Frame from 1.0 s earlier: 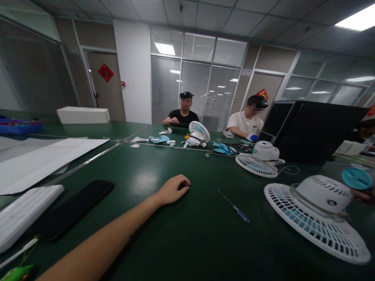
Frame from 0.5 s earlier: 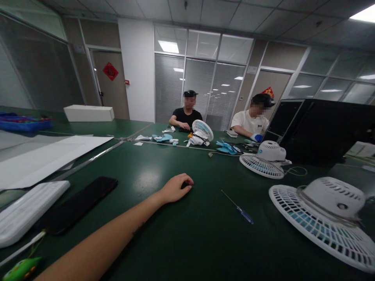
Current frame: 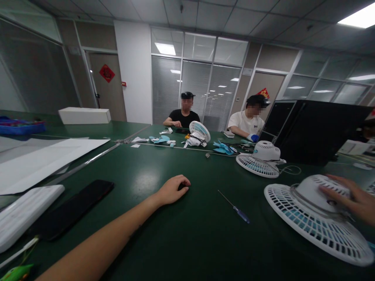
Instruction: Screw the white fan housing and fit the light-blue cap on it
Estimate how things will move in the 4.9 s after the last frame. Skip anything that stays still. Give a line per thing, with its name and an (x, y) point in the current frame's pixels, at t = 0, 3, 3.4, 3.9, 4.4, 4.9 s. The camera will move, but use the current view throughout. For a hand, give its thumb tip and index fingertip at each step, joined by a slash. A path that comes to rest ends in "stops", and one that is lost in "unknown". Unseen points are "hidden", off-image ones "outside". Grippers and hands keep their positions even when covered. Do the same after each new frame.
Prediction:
white fan with light-blue blades: (318, 212) (193, 245) (192, 234) (195, 198) stops
left hand: (187, 189)/(190, 188) (187, 175)/(189, 176) (186, 175)/(186, 177) (173, 165)/(177, 161) (176, 166)/(180, 162) (178, 165)/(180, 159)
right hand: (324, 182)/(331, 179) (181, 240)/(171, 206) (178, 212)/(177, 191) (194, 177)/(190, 163) (273, 193)/(273, 192) (280, 195)/(280, 199)

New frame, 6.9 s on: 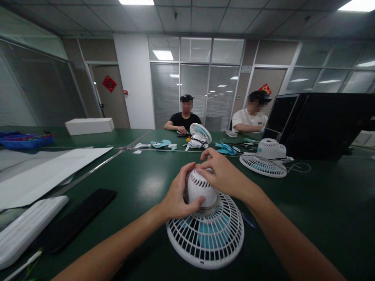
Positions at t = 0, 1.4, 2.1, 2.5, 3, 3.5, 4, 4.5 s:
blue-handled screwdriver: (244, 216) (242, 167) (211, 150) (215, 149) (211, 152) (209, 154) (209, 153) (205, 153)
left hand: (202, 199)/(197, 164) (207, 197)/(196, 171) (206, 196)/(196, 171) (207, 197)/(196, 172) (207, 196)/(196, 172) (207, 195)/(199, 175) (206, 194)/(198, 175) (206, 195)/(198, 172)
right hand: (197, 168)/(195, 175) (244, 168)/(249, 169) (216, 139)/(221, 131) (214, 140)/(223, 123) (210, 144)/(217, 126) (207, 154)/(212, 129) (208, 150)/(213, 127) (209, 144)/(204, 127)

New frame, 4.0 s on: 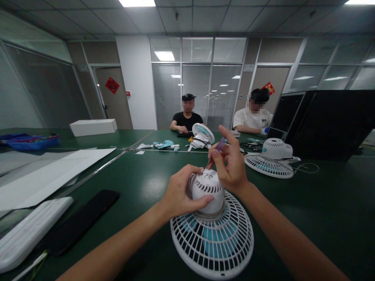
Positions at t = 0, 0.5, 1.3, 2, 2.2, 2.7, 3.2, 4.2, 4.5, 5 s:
blue-handled screwdriver: (214, 154) (212, 154) (210, 153) (215, 155) (212, 155) (215, 154) (217, 153) (255, 191) (261, 216) (256, 214)
right hand: (213, 151)/(218, 127) (214, 145)/(208, 127) (211, 146)/(206, 131) (212, 146)/(212, 130) (215, 145)/(208, 129) (210, 146)/(211, 129) (209, 146)/(218, 135) (247, 177)/(254, 177) (242, 199)/(247, 197) unknown

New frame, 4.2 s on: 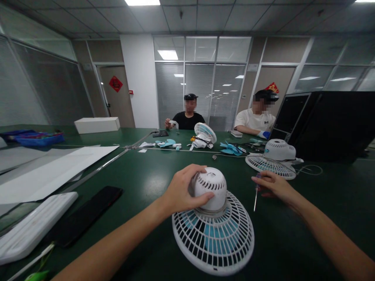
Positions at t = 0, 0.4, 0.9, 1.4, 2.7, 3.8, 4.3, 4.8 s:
blue-handled screwdriver: (257, 191) (262, 216) (257, 212) stops
light-blue round cap: hidden hidden hidden (309, 221) (245, 176) (211, 173) stops
left hand: (212, 194)/(208, 174) (211, 195)/(207, 175) (212, 196)/(208, 174) (212, 195)/(208, 173) (213, 196)/(208, 173) (213, 195)/(203, 170) (215, 196)/(206, 170) (214, 186)/(209, 172)
right hand: (249, 177)/(256, 177) (243, 199)/(249, 197) unknown

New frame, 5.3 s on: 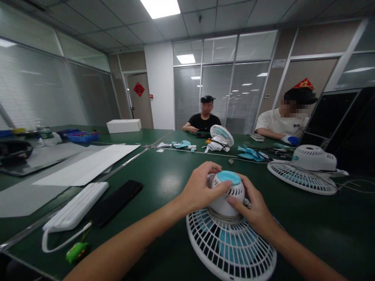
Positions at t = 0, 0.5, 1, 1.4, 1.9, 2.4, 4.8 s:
light-blue round cap: (229, 177) (231, 178) (232, 178) (236, 179) (234, 178) (237, 179) hidden
left hand: (232, 182)/(225, 173) (241, 182)/(238, 175) (241, 181)/(240, 165) (233, 179)/(240, 166) (237, 177)/(240, 170) (230, 173)/(240, 169) (215, 197)/(215, 187)

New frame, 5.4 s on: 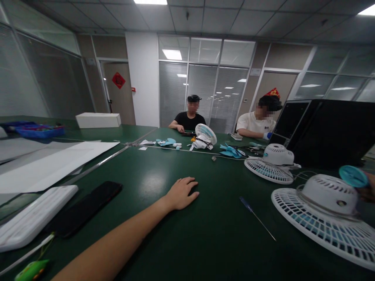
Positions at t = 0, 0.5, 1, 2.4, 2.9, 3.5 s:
white fan with light-blue blades: (327, 212) (327, 212) (327, 212) hidden hidden (218, 244)
left hand: (198, 193)/(198, 183) (199, 194)/(198, 183) (198, 193)/(198, 183) (198, 193)/(198, 184) (198, 193)/(198, 184) (193, 176)/(192, 171)

